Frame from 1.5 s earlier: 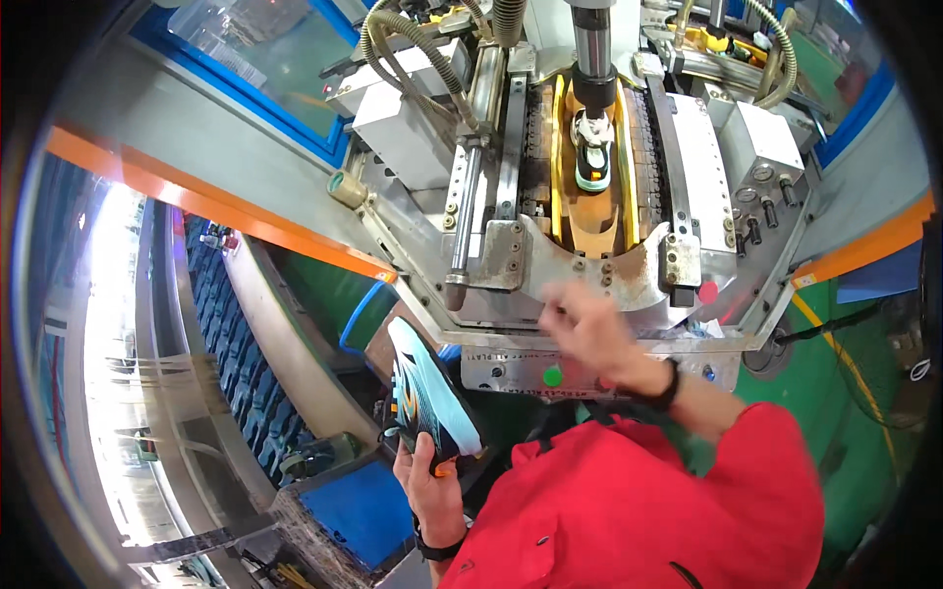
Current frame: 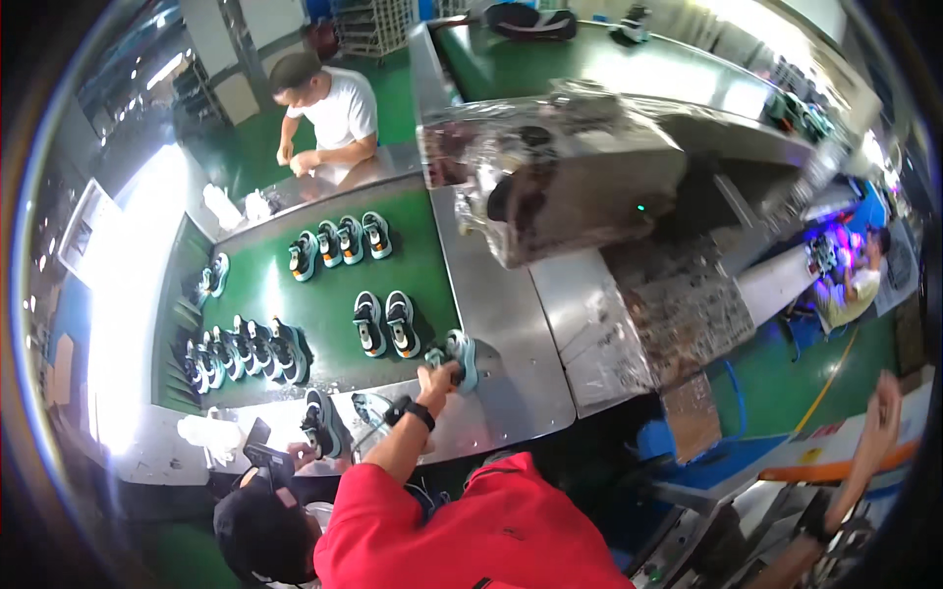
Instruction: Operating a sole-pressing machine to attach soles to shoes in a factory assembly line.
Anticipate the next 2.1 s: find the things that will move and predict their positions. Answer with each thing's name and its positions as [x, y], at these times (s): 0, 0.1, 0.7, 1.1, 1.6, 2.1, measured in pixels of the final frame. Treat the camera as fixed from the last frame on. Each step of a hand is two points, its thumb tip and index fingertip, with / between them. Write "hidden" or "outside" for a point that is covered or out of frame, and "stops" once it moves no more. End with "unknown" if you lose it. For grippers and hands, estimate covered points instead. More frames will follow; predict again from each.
black and white sneaker with mint sole: [454, 361] [443, 326] [397, 214] [397, 214] hidden hidden
black and white mint-soled sneaker on a last: [528, 22] [528, 22] [561, 22] [581, 23] [771, 444] outside
left hand: [460, 365]/[455, 368] [445, 330]/[442, 335] [435, 260]/[410, 250] [531, 360]/[536, 356] [765, 406]/[780, 460] outside
right hand: [880, 348]/[888, 322] [859, 247]/[860, 209] [531, 22]/[536, 10] [610, 21]/[616, 9] [833, 416]/[836, 389] outside

